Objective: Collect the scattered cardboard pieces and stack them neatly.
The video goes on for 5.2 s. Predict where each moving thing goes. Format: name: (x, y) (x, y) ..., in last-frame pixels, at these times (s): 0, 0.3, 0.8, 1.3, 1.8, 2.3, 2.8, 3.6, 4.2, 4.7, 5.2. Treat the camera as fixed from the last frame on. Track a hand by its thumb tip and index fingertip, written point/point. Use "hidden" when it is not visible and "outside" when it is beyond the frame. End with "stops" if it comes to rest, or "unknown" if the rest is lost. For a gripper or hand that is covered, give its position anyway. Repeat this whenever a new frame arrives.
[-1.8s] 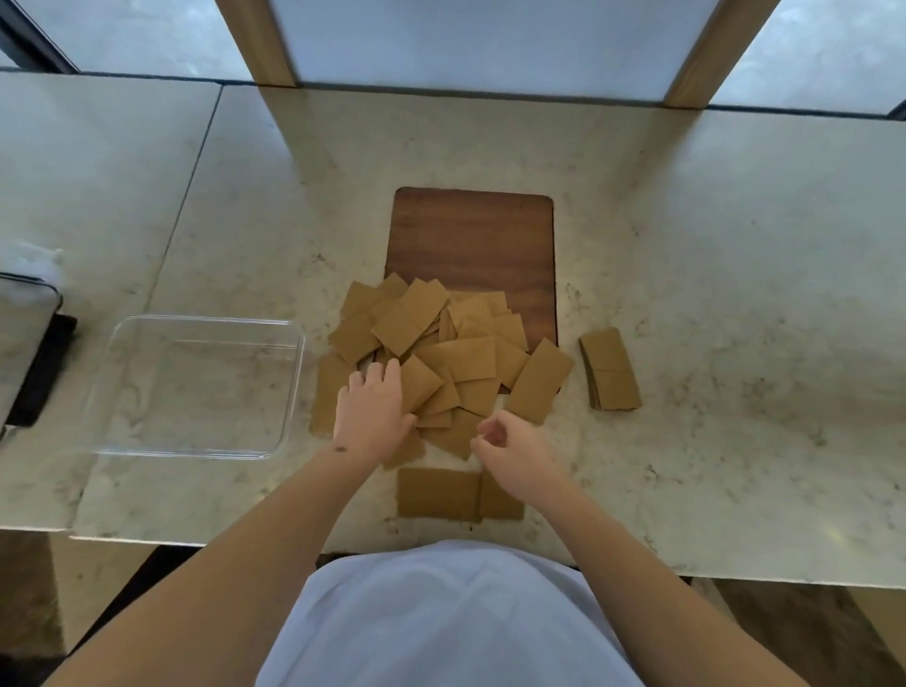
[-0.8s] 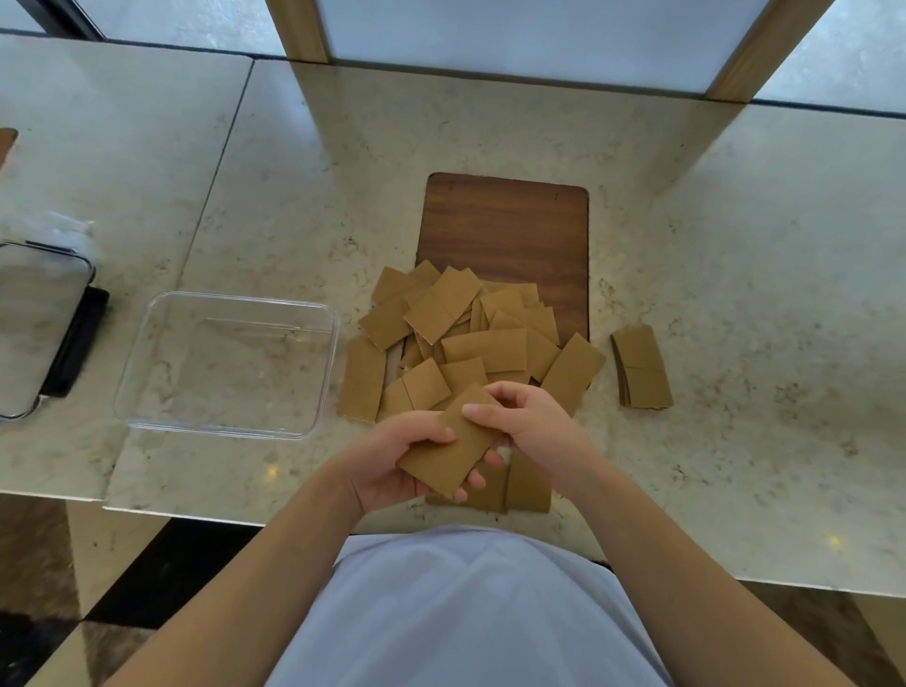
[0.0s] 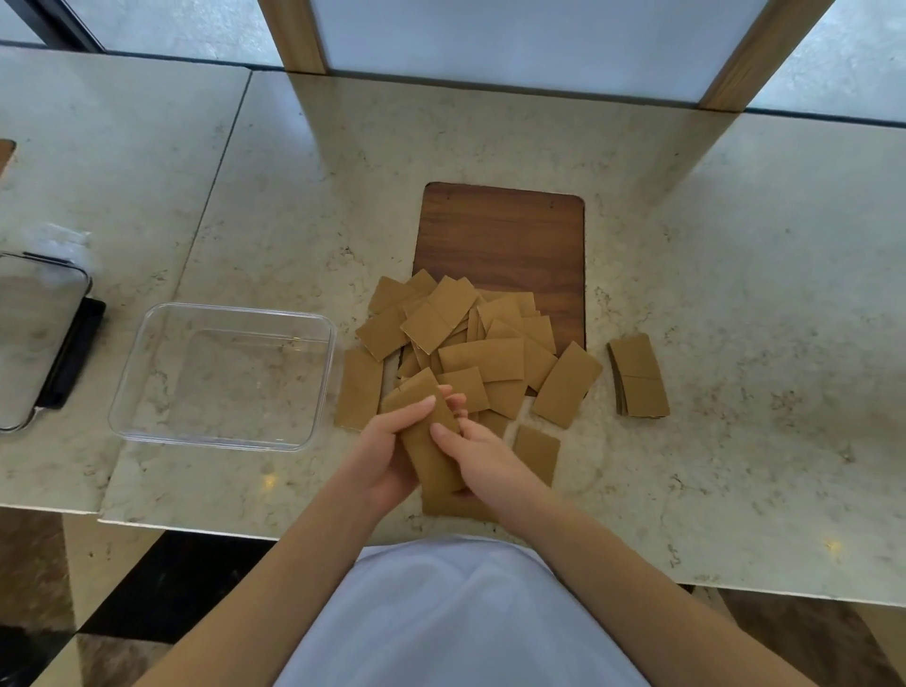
stack of brown cardboard sleeves: (428, 432) (387, 468) (378, 485) (419, 460) (403, 463) (399, 480) (426, 459) (394, 469) (420, 475) (423, 469) (427, 487)
brown cardboard sleeve: hidden (423, 394) (422, 398) (439, 411) hidden hidden hidden hidden hidden hidden hidden
brown cardboard sleeve: hidden hidden hidden hidden (441, 401) (452, 409) (466, 430) hidden hidden hidden hidden
brown cardboard sleeve: hidden hidden hidden hidden hidden hidden hidden (435, 410) (454, 436) hidden hidden
brown cardboard sleeve: (534, 460) (534, 460) (534, 460) (534, 460) (534, 460) (534, 460) (534, 460) (534, 460) (530, 469) (528, 475) (530, 480)
left hand: (440, 405)/(454, 398) (386, 416)/(414, 423) (378, 434)/(403, 441) (390, 389)/(450, 406) (375, 392)/(415, 409) (397, 420)/(415, 426) (422, 420)/(437, 410) (361, 407)/(405, 412) (407, 407)/(431, 417) (422, 415)/(433, 413) (435, 438)/(446, 434)
right hand: (429, 418)/(419, 425) (423, 398)/(433, 359) (426, 416)/(439, 373) (433, 434)/(460, 393) (444, 413)/(466, 381) (454, 416)/(465, 424) (461, 417)/(475, 443) (440, 428)/(466, 400) (456, 438)/(461, 447) (516, 485)/(541, 424) (524, 464)/(529, 461)

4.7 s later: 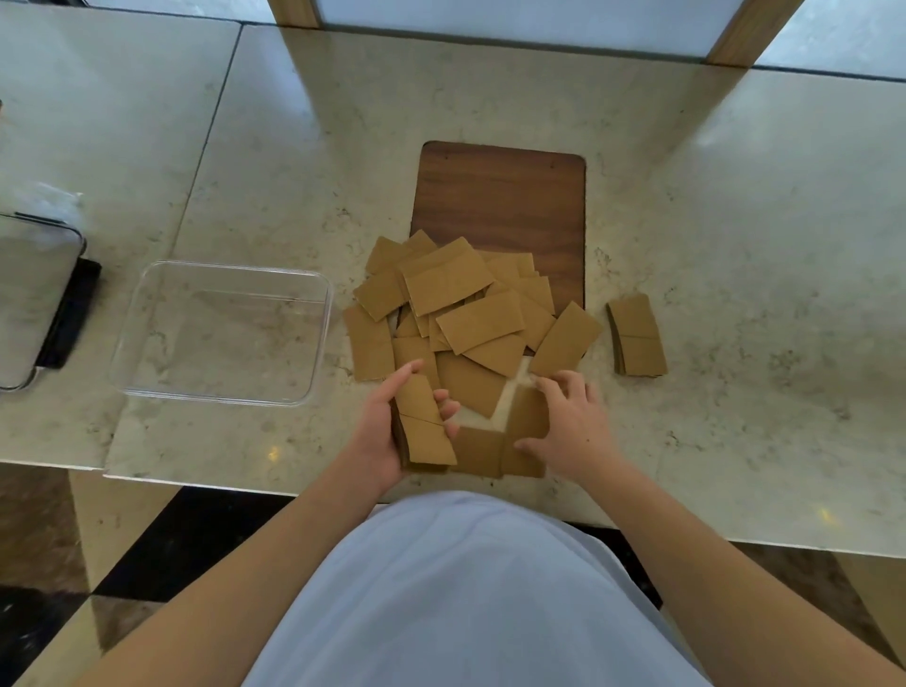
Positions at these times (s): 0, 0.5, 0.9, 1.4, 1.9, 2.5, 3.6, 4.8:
stack of brown cardboard sleeves: (422, 422) (426, 441) (433, 432) (435, 437) (392, 426) (450, 395) (460, 389) (459, 368)
brown cardboard sleeve: (525, 431) (527, 431) (475, 405) (457, 428) hidden hidden hidden hidden
brown cardboard sleeve: (474, 452) (474, 452) (474, 452) (474, 452) (453, 444) (469, 379) hidden hidden
brown cardboard sleeve: (565, 341) (565, 341) (565, 341) (565, 341) (565, 341) (565, 341) (546, 352) (464, 361)
left hand: (420, 369)/(431, 369) (433, 394)/(444, 391) (409, 363)/(453, 385) (445, 363)/(461, 374) (370, 371)/(405, 374) (471, 351)/(457, 345) (469, 338)/(469, 334) (456, 306)/(464, 307)
right hand: (513, 441)/(539, 383) (522, 418)/(527, 416) (483, 405)/(460, 379) (452, 394)/(470, 370) (455, 464)/(475, 428) (487, 367)/(485, 377) (547, 344)/(528, 349) (491, 347)/(487, 400)

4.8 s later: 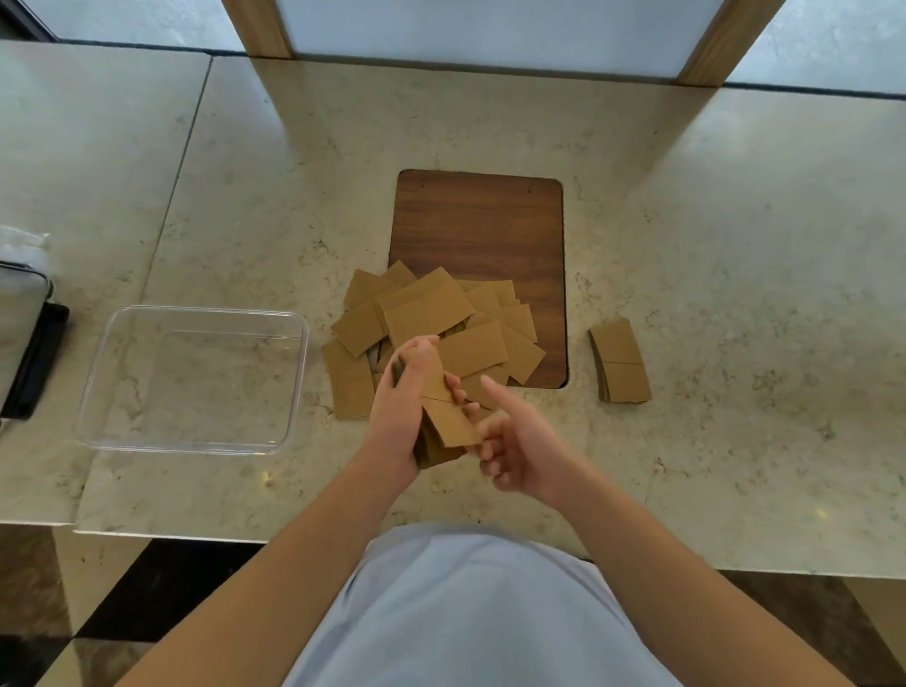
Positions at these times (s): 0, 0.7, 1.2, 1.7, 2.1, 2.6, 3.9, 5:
stack of brown cardboard sleeves: (439, 411) (414, 426) (432, 438) (426, 425) (414, 425) (414, 434) (421, 420) (367, 454)
brown cardboard sleeve: (470, 350) (471, 364) (449, 411) (428, 411) hidden hidden hidden hidden
brown cardboard sleeve: hidden hidden (462, 362) (462, 362) (458, 369) (455, 382) hidden hidden
brown cardboard sleeve: (514, 351) (514, 351) (514, 351) (514, 351) (514, 351) (514, 351) (489, 366) hidden
brown cardboard sleeve: (460, 422) (460, 422) (460, 422) (460, 422) (460, 422) (460, 422) (460, 422) (434, 406)
left hand: (433, 348)/(442, 346) (412, 370)/(431, 372) (420, 369)/(436, 380) (393, 357)/(455, 379) (369, 354)/(423, 368) (420, 386)/(423, 382) (416, 358)/(432, 368) (346, 396)/(365, 400)
right hand: (471, 387)/(468, 442) (461, 378)/(483, 372) (449, 381)/(463, 408) (462, 407)/(434, 393) (464, 382)/(486, 351) (466, 380)/(470, 365) (492, 364)/(512, 352) (405, 414)/(448, 383)

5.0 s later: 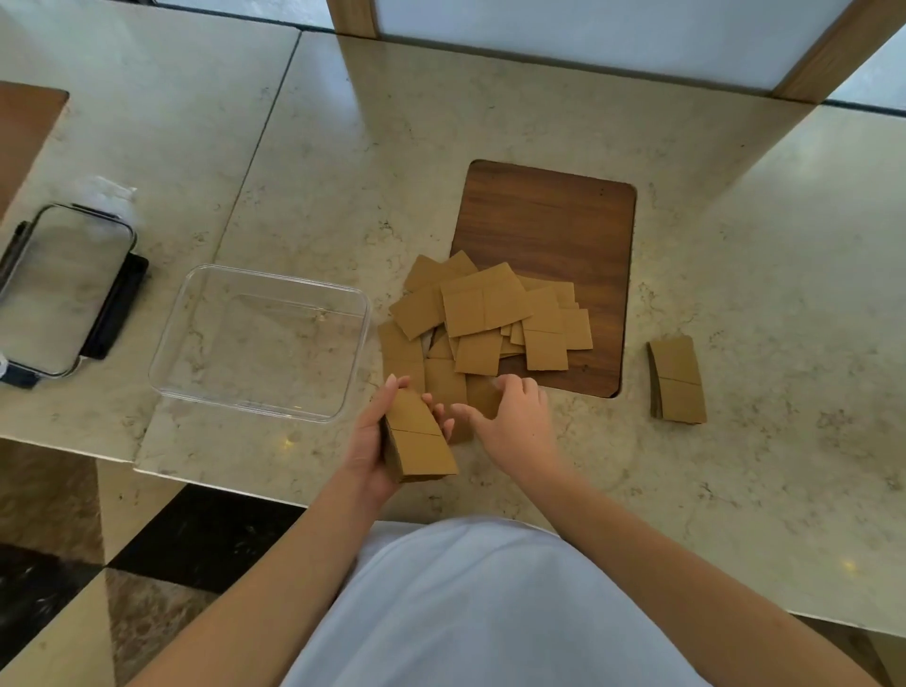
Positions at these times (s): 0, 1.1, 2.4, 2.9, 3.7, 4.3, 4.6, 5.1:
stack of brown cardboard sleeves: (416, 436) (473, 416) (495, 375) (459, 342) (461, 355) (454, 377) (478, 389) (463, 358)
brown cardboard sleeve: (545, 331) (545, 331) (504, 368) hidden hidden hidden hidden hidden
brown cardboard sleeve: (486, 305) (486, 305) (486, 305) (486, 305) (481, 300) (498, 323) (492, 383) hidden
left hand: (405, 377)/(418, 383) (502, 371)/(494, 359) (507, 323)/(505, 331) (421, 288)/(480, 305) (442, 305)/(461, 295) (455, 328)/(476, 330) (494, 334)/(524, 356) (465, 310)/(481, 307)
right hand: (454, 402)/(497, 378) (471, 390)/(466, 415) (491, 344)/(505, 348) (444, 313)/(443, 305) (483, 315)/(492, 281) (493, 296)/(495, 295) (492, 358)/(485, 333) (484, 310)/(510, 254)

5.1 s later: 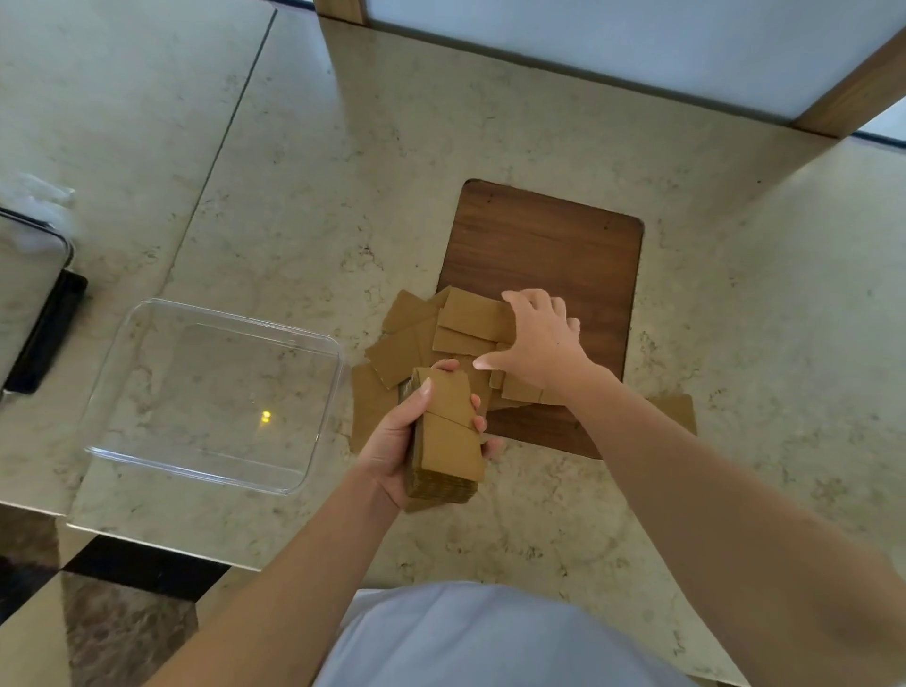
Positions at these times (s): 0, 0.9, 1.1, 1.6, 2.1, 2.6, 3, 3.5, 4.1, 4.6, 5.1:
stack of brown cardboard sleeves: (444, 435) (475, 456) (478, 466) (469, 445) (456, 455) (464, 462) (442, 449) (445, 433) (451, 453) (456, 433) (450, 417)
brown cardboard sleeve: (521, 380) (551, 403) (497, 442) hidden hidden hidden hidden hidden hidden hidden hidden
brown cardboard sleeve: hidden hidden (553, 381) (532, 380) (541, 391) (480, 448) hidden hidden hidden hidden hidden
brown cardboard sleeve: (476, 314) (476, 314) (476, 314) (476, 314) (476, 314) (476, 314) (473, 313) (503, 360) (489, 395) (473, 416) hidden
left hand: (450, 384)/(468, 369) (487, 388)/(504, 393) (487, 396)/(520, 425) (476, 407)/(488, 383) (470, 402)/(492, 393) (483, 421)/(506, 403) (454, 422)/(470, 374) (458, 395)/(455, 364) (460, 403)/(468, 382) (467, 389)/(462, 357) (455, 369)/(459, 350)
right hand: (472, 359)/(503, 293) (535, 428)/(536, 366) (514, 458)/(478, 398) (534, 407)/(554, 351) (536, 420)/(530, 358) (510, 456)/(460, 371) (480, 344)/(490, 291) (512, 369)/(523, 347) (524, 394)/(503, 381) (483, 380)/(482, 417) (494, 347)/(509, 310)

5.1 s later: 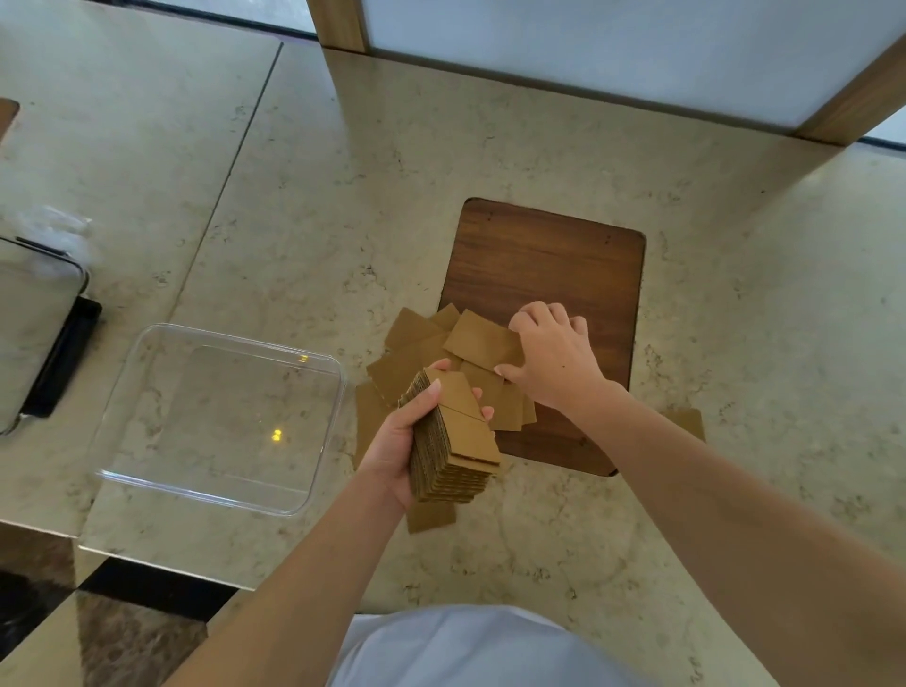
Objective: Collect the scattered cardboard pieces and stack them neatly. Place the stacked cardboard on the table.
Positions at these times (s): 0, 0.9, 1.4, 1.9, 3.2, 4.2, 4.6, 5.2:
stack of brown cardboard sleeves: (450, 436) (468, 439) (455, 426) (461, 484) (404, 536) (480, 541) (580, 538) (707, 464)
brown cardboard sleeve: (484, 343) (483, 414) hidden hidden hidden hidden hidden hidden
brown cardboard sleeve: (548, 367) (548, 367) (536, 357) (515, 459) hidden hidden hidden hidden
brown cardboard sleeve: hidden hidden (506, 399) hidden (466, 421) (517, 557) hidden hidden
left hand: (453, 388)/(459, 368) (469, 391)/(464, 360) (459, 378)/(470, 362) (475, 423)/(500, 414) (405, 486)/(422, 454) (509, 509)/(502, 457) (631, 524)/(608, 454) (698, 432)/(650, 427)
right hand: (496, 363)/(511, 326) (498, 383)/(496, 416) (536, 355)/(552, 341) (500, 418)/(496, 401) (470, 430)/(492, 419) (505, 451)/(502, 464) (612, 489)/(579, 497) (743, 448)/(722, 451)

